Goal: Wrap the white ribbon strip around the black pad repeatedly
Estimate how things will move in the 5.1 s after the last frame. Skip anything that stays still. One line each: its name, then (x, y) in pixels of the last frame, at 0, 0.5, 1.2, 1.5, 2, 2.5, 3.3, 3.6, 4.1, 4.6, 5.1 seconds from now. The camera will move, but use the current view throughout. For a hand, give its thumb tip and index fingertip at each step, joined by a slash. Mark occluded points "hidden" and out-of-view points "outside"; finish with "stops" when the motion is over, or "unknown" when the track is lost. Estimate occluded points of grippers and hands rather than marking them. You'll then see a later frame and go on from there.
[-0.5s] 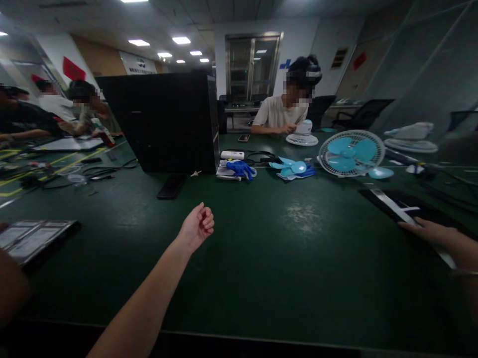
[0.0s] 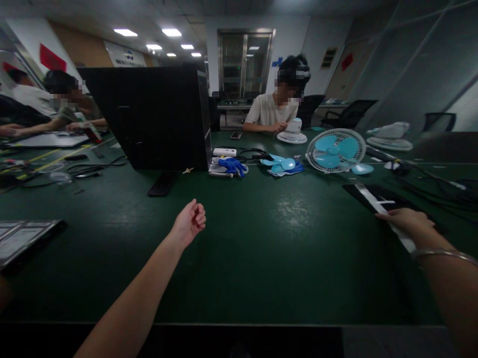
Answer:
glossy black pad: (392, 207) (392, 207) (392, 207) (392, 207) (381, 212) (302, 197) (249, 221) stops
white ribbon strip: (387, 217) (330, 205) (264, 229) (260, 218) (216, 186) (221, 170) (259, 198) (253, 215) (264, 228) (266, 232) (267, 232)
left hand: (198, 201)/(199, 212) (205, 202)/(209, 209) (224, 232)/(230, 222) (221, 227)/(225, 218) (203, 202)/(204, 197) (190, 198)/(191, 194) (213, 205)/(213, 204) (225, 213)/(225, 214) (229, 224)/(232, 230) (229, 231)/(231, 232) (231, 233)/(231, 232)
right hand: (377, 210)/(389, 212) (322, 198)/(319, 195) (312, 211)/(309, 201) (358, 208)/(383, 210) (348, 206)/(369, 209) (300, 214)/(299, 203) (306, 198)/(302, 182) (285, 217)/(282, 191) (273, 233)/(251, 226) (271, 235)/(250, 230) (273, 236)/(251, 231)

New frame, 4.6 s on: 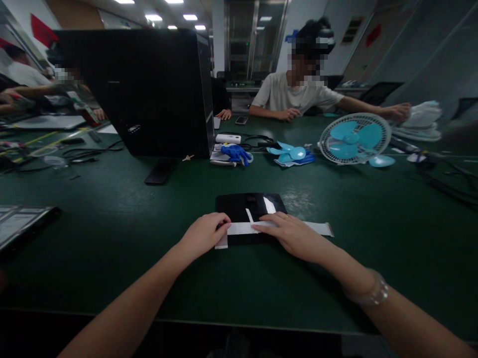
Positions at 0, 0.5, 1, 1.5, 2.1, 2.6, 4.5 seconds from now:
glossy black pad: (252, 217) (252, 217) (252, 217) (252, 217) (253, 217) (279, 210) (454, 217)
white ribbon strip: (270, 229) (272, 228) (272, 229) (273, 228) (271, 228) (295, 221) hidden
left hand: (229, 226)/(232, 226) (232, 227)/(232, 226) (231, 223)/(229, 221) (221, 208)/(220, 213) (220, 208)/(219, 213) (219, 209)/(218, 211) (221, 212)/(221, 213)
right hand: (276, 232)/(253, 226) (279, 232)/(254, 226) (269, 241)/(254, 225) (269, 246)/(256, 219) (276, 243)/(267, 208) (298, 234)/(295, 204) unknown

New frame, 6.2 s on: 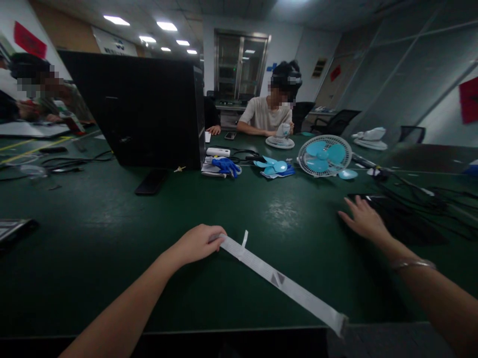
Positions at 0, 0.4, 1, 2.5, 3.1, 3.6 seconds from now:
glossy black pad: (394, 218) (339, 209) (280, 199) (234, 229) stops
white ribbon strip: (273, 276) (274, 282) (271, 281) (248, 241) stops
left hand: (224, 241)/(227, 243) (224, 242)/(231, 238) (227, 247)/(217, 252) (222, 239)/(215, 238) (219, 220)/(213, 228) (212, 211)/(208, 223)

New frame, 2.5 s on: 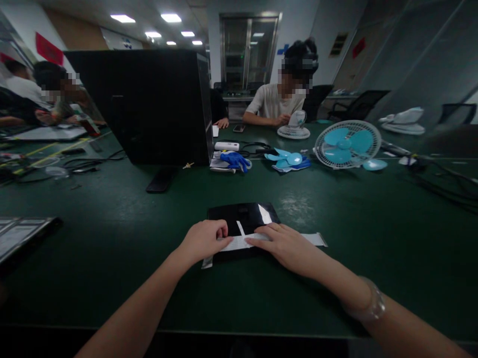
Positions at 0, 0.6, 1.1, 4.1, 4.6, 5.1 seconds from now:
white ribbon strip: (260, 241) (263, 241) (262, 240) (316, 202) (269, 245) (263, 216)
left hand: (232, 239)/(225, 237) (229, 219)/(223, 227) (221, 210)/(217, 222) (221, 211)/(226, 206) (238, 241)/(244, 244) (226, 220)/(228, 223)
right hand: (267, 245)/(246, 239) (260, 255)/(245, 240) (267, 252)/(256, 215) (323, 214)/(317, 198) (293, 258)/(279, 236) (380, 211)/(393, 195)

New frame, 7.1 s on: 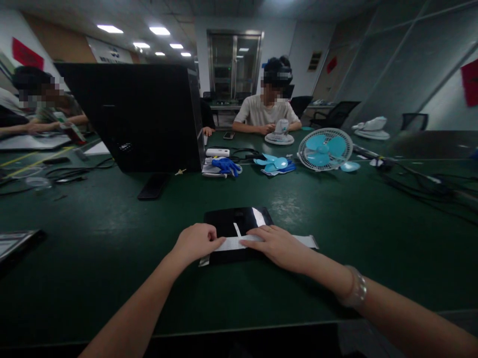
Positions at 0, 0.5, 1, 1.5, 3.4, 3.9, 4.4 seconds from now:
glossy black pad: (239, 233) (239, 233) (238, 233) (269, 211) (416, 217) stops
white ribbon strip: (258, 242) (258, 241) (257, 241) (283, 222) (399, 213) (285, 220) (261, 229)
left hand: (225, 238)/(214, 245) (223, 222)/(211, 230) (210, 207)/(202, 219) (207, 207)/(200, 219) (210, 209)/(204, 221) (220, 216)/(224, 215) (228, 229)/(229, 238)
right hand: (260, 247)/(240, 241) (251, 262)/(237, 241) (256, 261)/(241, 230) (280, 232)/(278, 205) (396, 213)/(401, 214) (303, 221)/(297, 218) (297, 231)/(290, 222)

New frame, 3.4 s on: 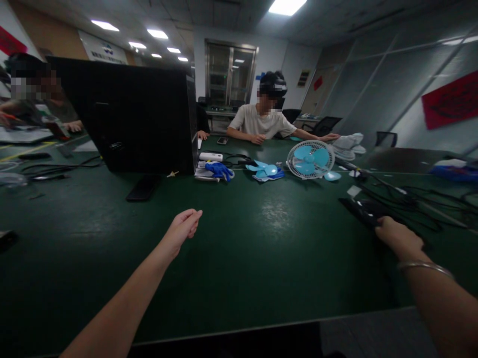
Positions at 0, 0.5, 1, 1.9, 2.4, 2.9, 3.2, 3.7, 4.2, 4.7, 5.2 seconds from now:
glossy black pad: (382, 221) (382, 221) (382, 221) (331, 206) (237, 215) (230, 229) stops
white ribbon strip: (372, 219) (274, 224) (251, 232) (240, 237) (240, 302) (256, 263) (257, 248) (246, 238) stops
left hand: (202, 212)/(196, 223) (212, 219)/(216, 218) (219, 232)/(220, 241) (216, 231)/(217, 241) (215, 273)/(214, 280) (220, 244)/(220, 251) (218, 233)/(221, 240) (218, 237)/(212, 238) (218, 241)/(212, 236) (202, 210)/(199, 220) (197, 208)/(195, 218)
right hand: (370, 219)/(374, 220) (290, 225)/(285, 222) (285, 234)/(278, 226) (326, 213)/(332, 209) (248, 234)/(241, 217) (253, 244)/(241, 223) (255, 255)/(237, 236) (257, 242)/(235, 234) (245, 254)/(233, 239) (246, 257)/(233, 233) (253, 254)/(243, 222)

